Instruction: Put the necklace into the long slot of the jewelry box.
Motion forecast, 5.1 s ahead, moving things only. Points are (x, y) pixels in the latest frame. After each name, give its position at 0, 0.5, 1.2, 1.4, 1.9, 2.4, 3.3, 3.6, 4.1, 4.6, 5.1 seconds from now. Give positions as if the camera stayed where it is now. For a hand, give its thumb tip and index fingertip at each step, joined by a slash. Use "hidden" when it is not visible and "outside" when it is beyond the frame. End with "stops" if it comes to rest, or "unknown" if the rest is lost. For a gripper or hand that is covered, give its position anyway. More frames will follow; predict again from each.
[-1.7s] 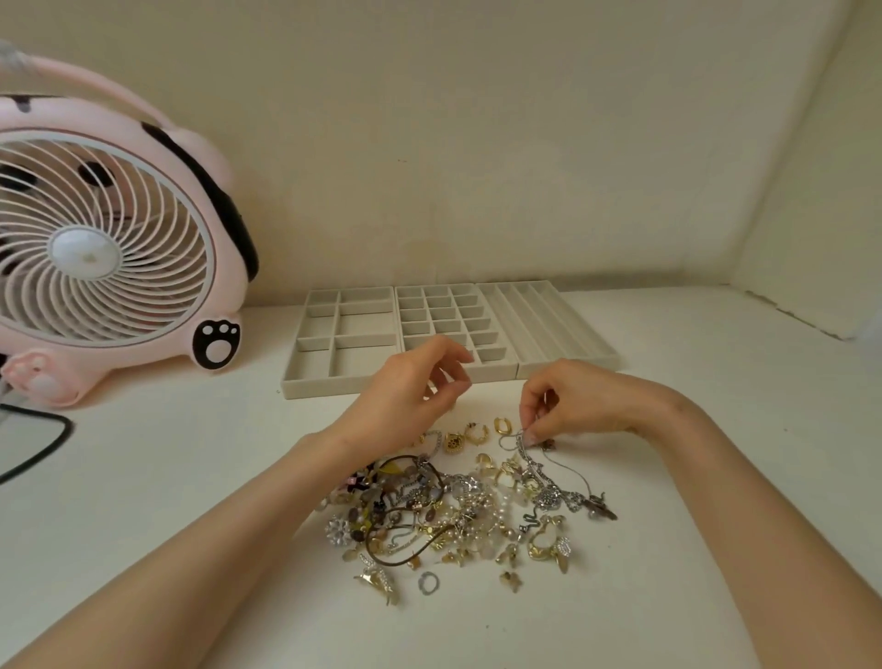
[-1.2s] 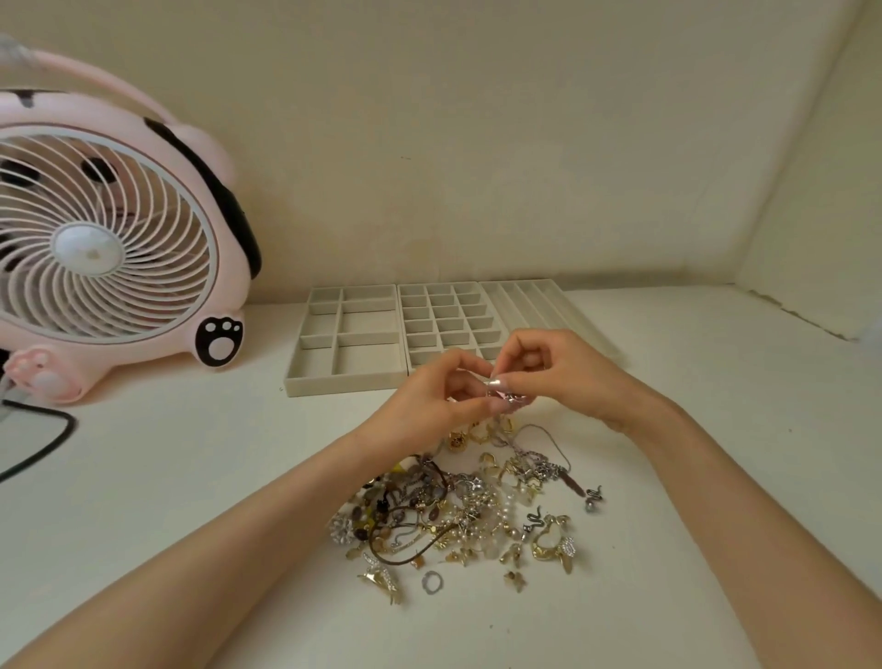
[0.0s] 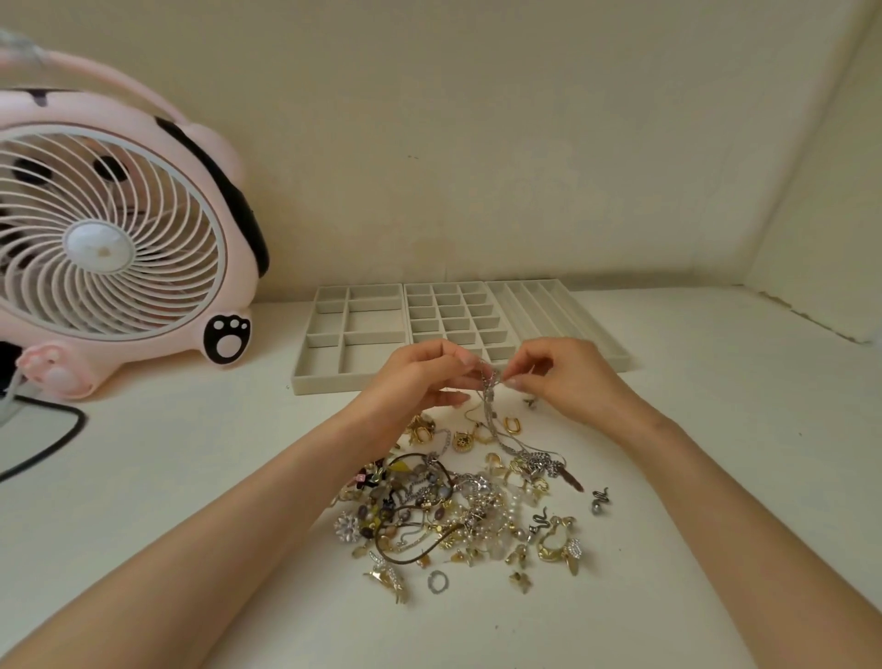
silver chain necklace with pendant: (510, 439) (499, 431) (494, 424) (495, 422) (499, 415) (504, 411) (501, 417) (498, 417) (499, 420) (494, 412) (494, 362)
left hand: (475, 364)/(482, 366) (473, 353)/(476, 355) (471, 344)/(469, 346) (454, 335)/(453, 339) (449, 331)/(449, 336) (461, 335)/(461, 336) (482, 366)/(483, 367) (472, 354)/(464, 360) (464, 348)/(479, 356) (471, 354)/(469, 337) (469, 288)/(482, 251)
right hand: (505, 383)/(502, 381) (475, 406)/(464, 370) (466, 384)/(464, 375) (476, 371)/(475, 370) (509, 331)/(509, 335) (512, 332)/(509, 336) (500, 335)/(494, 339) (500, 336)/(494, 339) (476, 367)/(469, 358) (481, 372)/(467, 347) (502, 363)/(487, 352)

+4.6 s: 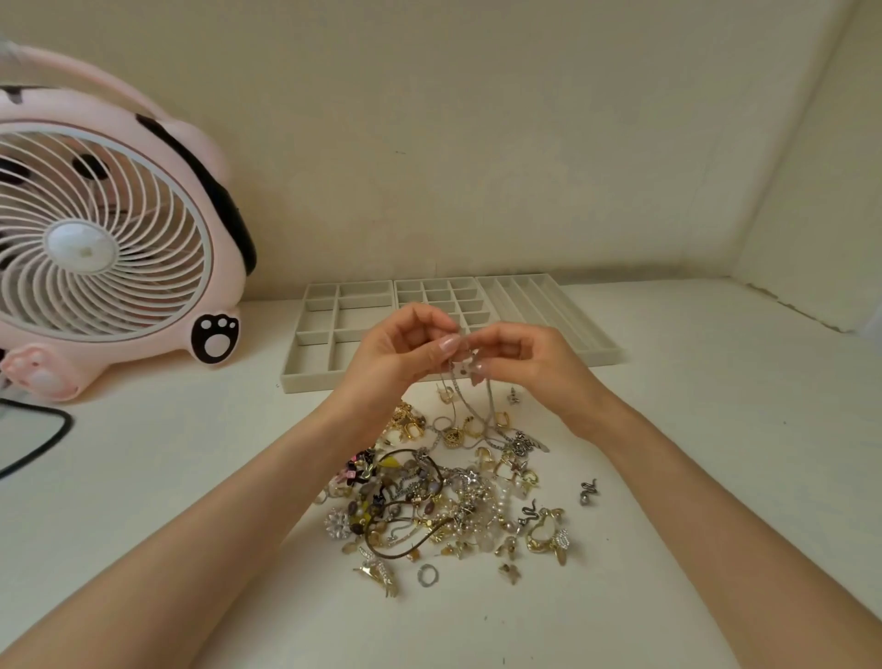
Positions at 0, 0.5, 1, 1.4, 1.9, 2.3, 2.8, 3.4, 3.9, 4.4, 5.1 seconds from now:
silver chain necklace with pendant: (482, 407) (486, 358) (507, 322) (524, 305) (524, 278) (536, 287) (518, 305) (503, 318) stops
small pearl bead necklace: (466, 498) (466, 498) (466, 498) (466, 498) (466, 498) (466, 498) (466, 498) (466, 498) (466, 498) (466, 498) (470, 451)
left hand: (459, 350)/(457, 332) (456, 283)/(468, 247) (492, 209)/(498, 180) (477, 210)/(474, 199) (450, 230)/(451, 227) (480, 253)/(482, 247) (486, 269)/(488, 263) (467, 263)/(485, 261) (485, 299)/(495, 297) (470, 364)/(474, 359) (476, 371)/(477, 379)
right hand: (469, 367)/(456, 342) (491, 357)/(476, 347) (475, 373)/(462, 359) (499, 349)/(495, 357) (555, 301)/(549, 306) (555, 316)/(550, 306) (534, 324)/(526, 324) (529, 312)/(523, 306) (524, 355)/(510, 348) (463, 444)/(463, 438) (476, 426)/(481, 421)

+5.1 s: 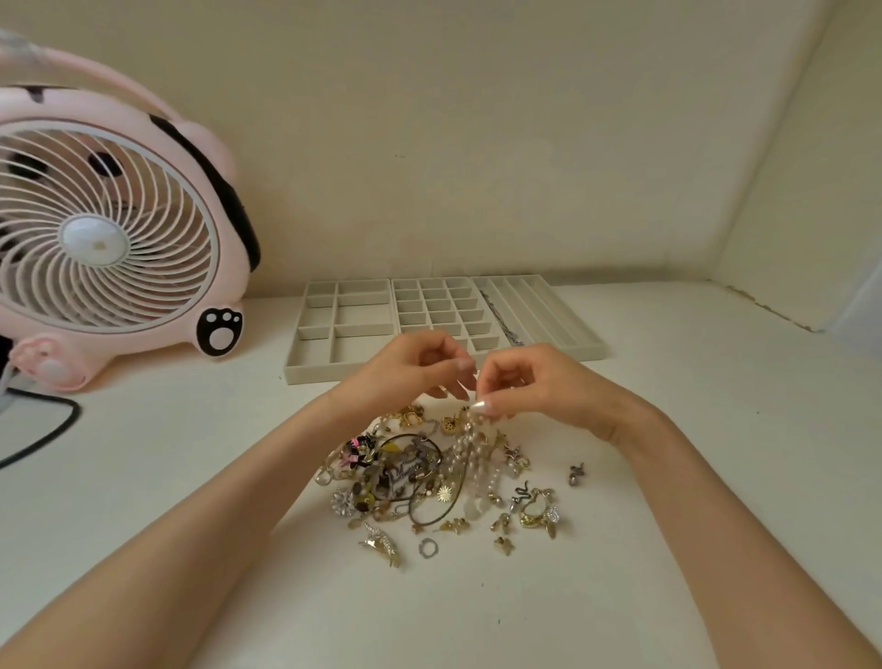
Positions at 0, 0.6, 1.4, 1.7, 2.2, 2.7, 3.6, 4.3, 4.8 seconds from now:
small pearl bead necklace: (466, 439) (484, 377) (472, 375) (481, 370) (500, 364) (498, 384) (492, 412) (491, 379) (504, 373)
brown cord necklace: (418, 479) (452, 431) (451, 423) (450, 417) (452, 416) (453, 404) (444, 420) (473, 417) (464, 407)
left hand: (472, 362)/(473, 370) (484, 390)/(479, 375) (474, 358)/(468, 357) (449, 336)/(443, 349) (483, 378)/(468, 361) (456, 366)/(459, 372) (427, 359)/(428, 363) (490, 386)/(491, 363) (476, 367)/(466, 373)
right hand: (472, 412)/(477, 408) (494, 346)/(502, 348) (482, 366)/(481, 356) (509, 339)/(505, 331) (521, 336)/(505, 328) (534, 353)/(519, 337) (474, 399)/(477, 394) (484, 348)/(488, 347) (502, 334)/(504, 330)

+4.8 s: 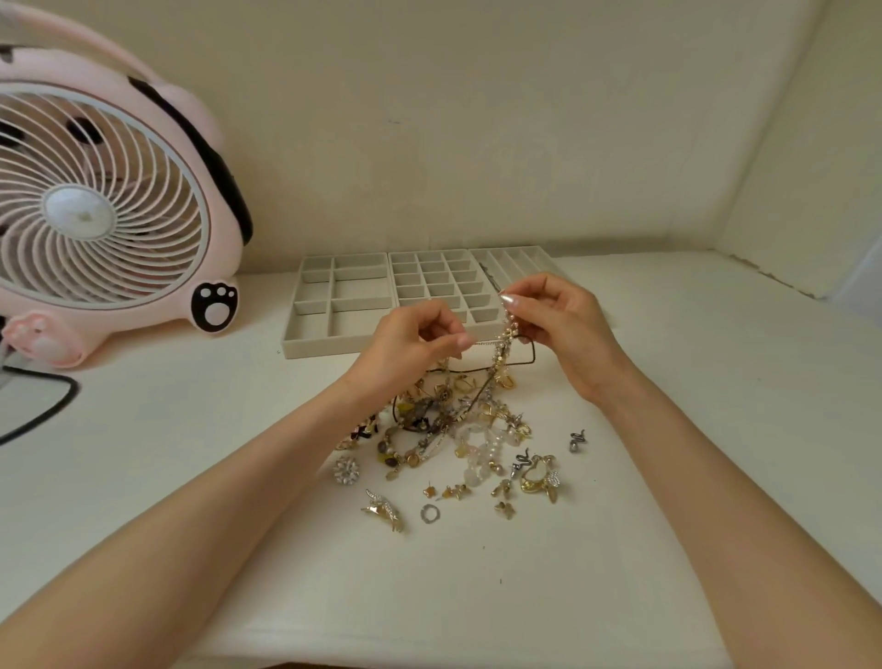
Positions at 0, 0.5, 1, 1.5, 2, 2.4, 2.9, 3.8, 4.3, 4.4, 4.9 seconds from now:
small pearl bead necklace: (504, 343) (491, 345) (486, 347) (487, 349) (482, 347) (508, 335) (492, 318) (508, 327) (486, 322) (488, 322) (509, 317)
left hand: (475, 337)/(466, 343) (501, 365)/(490, 355) (473, 326)/(480, 344) (480, 353)/(482, 345) (478, 343)/(473, 338) (471, 330)/(465, 330) (499, 351)/(490, 345) (481, 316)/(479, 328) (465, 309)/(464, 320) (464, 309)/(464, 324) (477, 328)/(475, 342)
right hand: (501, 303)/(503, 298) (487, 309)/(486, 302) (497, 313)/(493, 295) (495, 318)/(492, 298) (490, 319)/(484, 300) (531, 307)/(520, 294) (513, 291)/(507, 275) (502, 295)/(495, 308) (493, 307)/(508, 318) (496, 302)/(511, 313) (508, 294)/(507, 302)

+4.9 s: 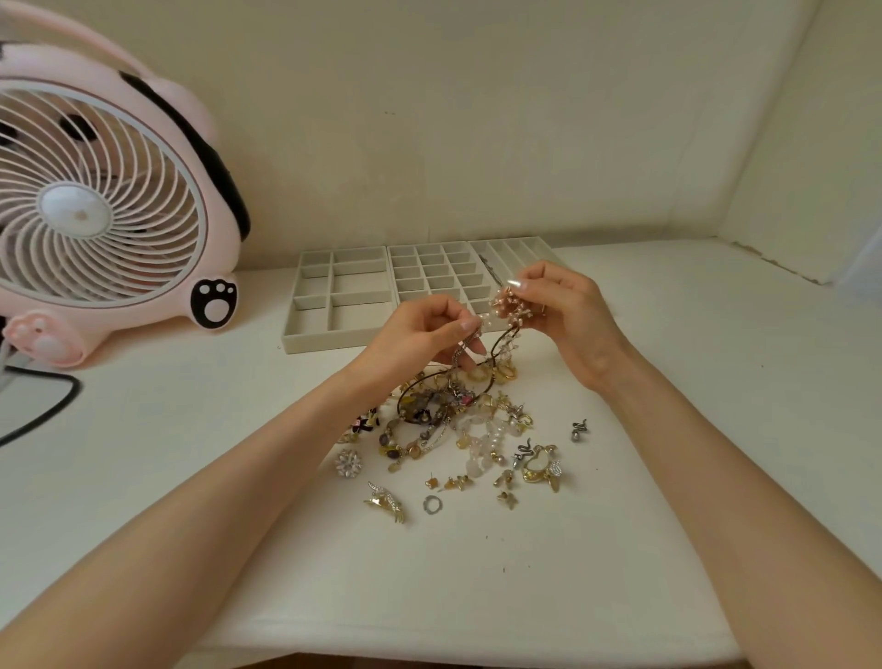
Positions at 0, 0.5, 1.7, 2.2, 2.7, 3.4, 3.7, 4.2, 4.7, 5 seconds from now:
small pearl bead necklace: (509, 308) (516, 318) (548, 315) (522, 304) (518, 267) (510, 271) (500, 269) (490, 277) (463, 287) (460, 288)
left hand: (477, 320)/(475, 334) (473, 316)/(474, 335) (482, 314)/(474, 346) (501, 318)/(499, 317) (483, 238)/(492, 276) (457, 241)/(466, 264) (443, 250)/(460, 279) (451, 240)/(481, 308) (447, 239)/(476, 306) (442, 239)/(472, 303)
right hand: (508, 285)/(507, 292) (508, 278)/(509, 288) (552, 257)/(550, 265) (517, 264)/(514, 264) (540, 277)/(539, 269) (564, 244)/(557, 306) (557, 255)/(540, 295) (542, 259)/(477, 303) (476, 322)/(478, 319) (479, 331)/(492, 333)

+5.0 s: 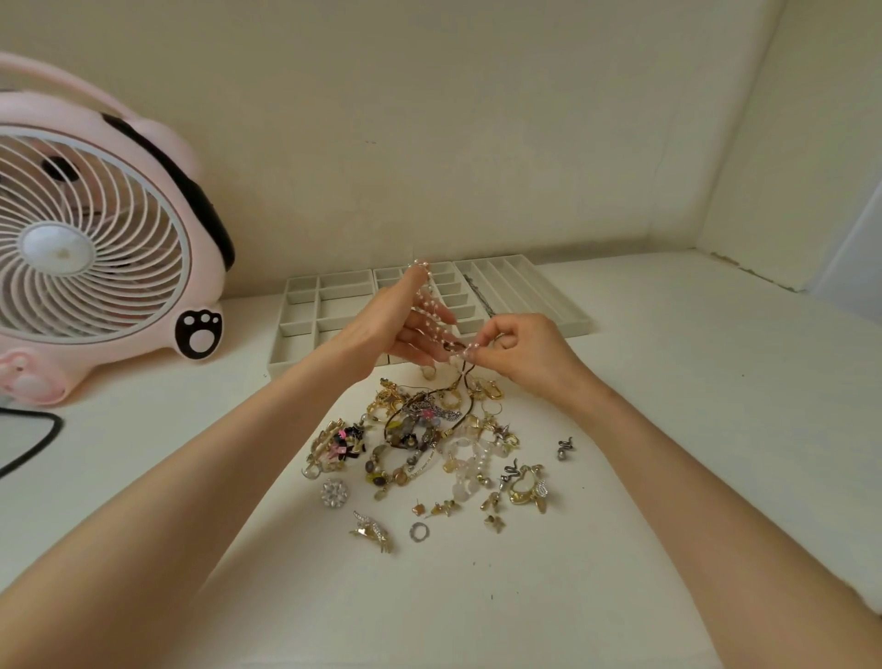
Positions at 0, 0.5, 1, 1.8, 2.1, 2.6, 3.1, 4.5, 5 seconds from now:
small pearl bead necklace: (440, 313) (463, 307) (502, 278) (505, 279) (500, 291) stops
brown cord necklace: (436, 397) (445, 399) (445, 399) (445, 399) (445, 399) (439, 407) (449, 391) (466, 377) (481, 353)
left hand: (423, 264)/(455, 325) (403, 274)/(414, 293) (453, 226)/(453, 237) (488, 249)/(480, 251) (487, 248)/(480, 249) (480, 311)/(479, 310) (479, 345)/(480, 347) (442, 375)/(437, 366) (438, 384)/(427, 395)
right hand: (463, 352)/(475, 354) (521, 298)/(514, 300) (558, 292)/(552, 274) (530, 305)/(524, 304) (527, 300)/(523, 304) (506, 374)/(451, 374) (486, 352)/(482, 345) (496, 333)/(496, 347) (534, 283)/(518, 296)

